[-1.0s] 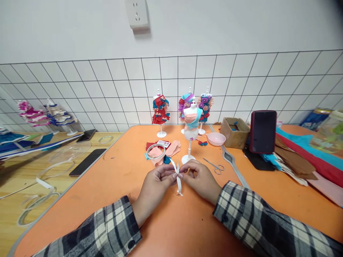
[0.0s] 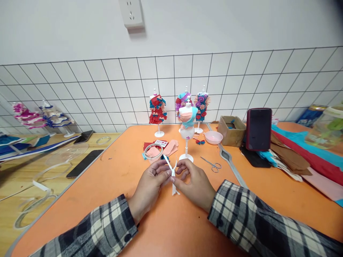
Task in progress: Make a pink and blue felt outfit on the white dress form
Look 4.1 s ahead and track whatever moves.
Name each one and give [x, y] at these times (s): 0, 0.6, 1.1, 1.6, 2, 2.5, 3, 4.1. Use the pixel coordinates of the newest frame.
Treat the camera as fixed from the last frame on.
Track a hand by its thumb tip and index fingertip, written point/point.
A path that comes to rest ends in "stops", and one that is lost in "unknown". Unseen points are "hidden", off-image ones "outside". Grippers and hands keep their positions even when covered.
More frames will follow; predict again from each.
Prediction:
white tape strip: [174, 181] [175, 178] [172, 173] [177, 167] [174, 178] [178, 177] [181, 177] [171, 174]
white tape strip: [168, 163] [169, 161] [167, 161] [170, 164] [168, 161] [166, 158] [158, 157] [161, 162]
left hand: [174, 171]/[168, 163] [176, 175]/[171, 166] [170, 169]/[167, 161] [176, 175]/[169, 162] [175, 175]/[170, 161] [169, 167]/[169, 161] [157, 157]/[158, 154] [174, 171]/[171, 175]
right hand: [173, 180]/[177, 168] [177, 176]/[176, 176] [177, 178]/[175, 176] [177, 176]/[179, 168] [181, 177]/[176, 172] [177, 176]/[180, 178] [178, 174]/[181, 176] [174, 171]/[173, 176]

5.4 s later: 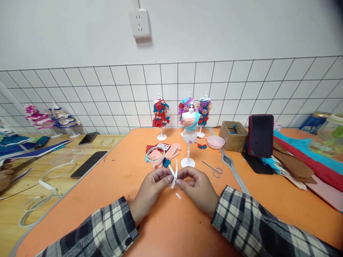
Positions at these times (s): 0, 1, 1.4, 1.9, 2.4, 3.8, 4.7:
white tape strip: [175, 175] [173, 177] [179, 166] [177, 171] [166, 198] [228, 170] [227, 164]
white tape strip: [171, 170] [167, 167] [170, 163] [172, 166] [168, 172] [179, 182] [181, 198]
left hand: [174, 177]/[175, 177] [176, 177]/[172, 173] [175, 177]/[171, 168] [176, 178]/[172, 167] [170, 173]/[167, 161] [175, 181]/[177, 175] [180, 204]/[185, 182]
right hand: [177, 180]/[177, 179] [178, 184]/[174, 177] [178, 180]/[179, 170] [179, 183]/[178, 173] [180, 203]/[176, 203] [229, 168]/[241, 168] [183, 195]/[183, 189]

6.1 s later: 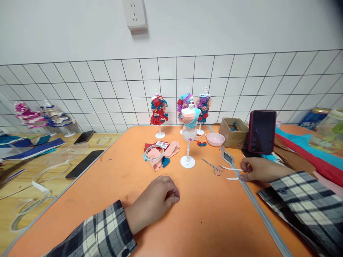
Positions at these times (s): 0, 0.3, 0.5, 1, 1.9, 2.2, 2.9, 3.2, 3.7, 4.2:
white tape strip: [237, 178] [242, 159] stops
light blue felt piece: [145, 157] [145, 157] [145, 157] [145, 157] [145, 157] [142, 158] [140, 160] [156, 172] [162, 172] [169, 168]
left hand: [174, 199]/[177, 202] [179, 188]/[179, 186] [181, 186]/[179, 179] [181, 191]/[181, 177] [138, 156]/[142, 154] [141, 158]/[142, 157] [137, 151]/[138, 154] [150, 161]/[150, 162] [158, 168]/[167, 169] [161, 172]/[168, 186]
right hand: [239, 177]/[247, 173] [242, 157]/[251, 158] [223, 163]/[221, 155] [188, 189]/[185, 191] [239, 123]/[232, 116] [239, 115]/[237, 109] [163, 186]/[159, 167] [158, 177]/[162, 176] [173, 177]/[172, 184] [208, 154]/[192, 158]

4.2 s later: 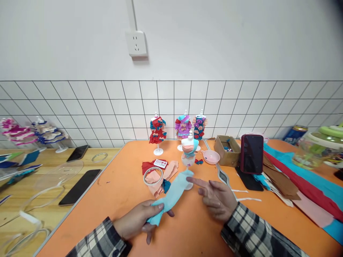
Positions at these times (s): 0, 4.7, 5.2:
light blue felt piece: [171, 196] [169, 234] [169, 233]
left hand: [165, 203]/[171, 216] [176, 227]/[173, 229] [176, 220]/[178, 220]
right hand: [208, 182]/[193, 184] outside outside/[184, 256]

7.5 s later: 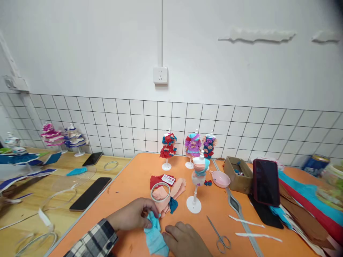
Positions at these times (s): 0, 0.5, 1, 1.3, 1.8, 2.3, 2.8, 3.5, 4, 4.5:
light blue felt piece: [156, 237] [154, 226] [161, 234] [161, 231] [177, 233] hidden hidden [202, 222] [199, 221] [201, 229]
light blue felt offcut: hidden hidden hidden hidden [161, 230] [155, 216] [150, 201] [152, 192] stops
left hand: [148, 230]/[157, 220] [141, 214]/[147, 213] [153, 226]/[161, 228] [155, 239]/[172, 224] [157, 226]/[168, 233] [144, 216]/[160, 215] [148, 209]/[152, 213] [141, 205]/[148, 200] [198, 239]/[198, 233] [190, 235]/[192, 236]
right hand: outside/[162, 236] outside/[159, 238] [174, 241]/[170, 236] [175, 242]/[171, 240] [177, 238]/[170, 234] [179, 219]/[172, 219] [163, 197]/[158, 196] [172, 220]/[162, 202] [203, 241]/[202, 238] [213, 243]/[206, 227]

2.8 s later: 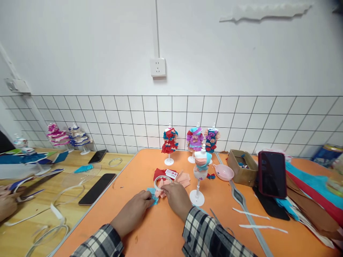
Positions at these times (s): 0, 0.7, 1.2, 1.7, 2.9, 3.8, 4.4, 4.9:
light blue felt offcut: [153, 195] [155, 186] stops
left hand: [152, 203]/[156, 207] [144, 200]/[151, 195] [201, 231]/[202, 226] [193, 227]/[195, 228] [185, 224]/[188, 224] [183, 217]/[185, 219] [184, 210]/[182, 206] outside/[210, 229]
right hand: [166, 191]/[161, 191] [175, 214]/[165, 197] [206, 233]/[205, 230] [216, 234]/[209, 219] [214, 227]/[213, 234] [217, 226]/[217, 232] [217, 226]/[218, 230] [216, 225]/[220, 230]

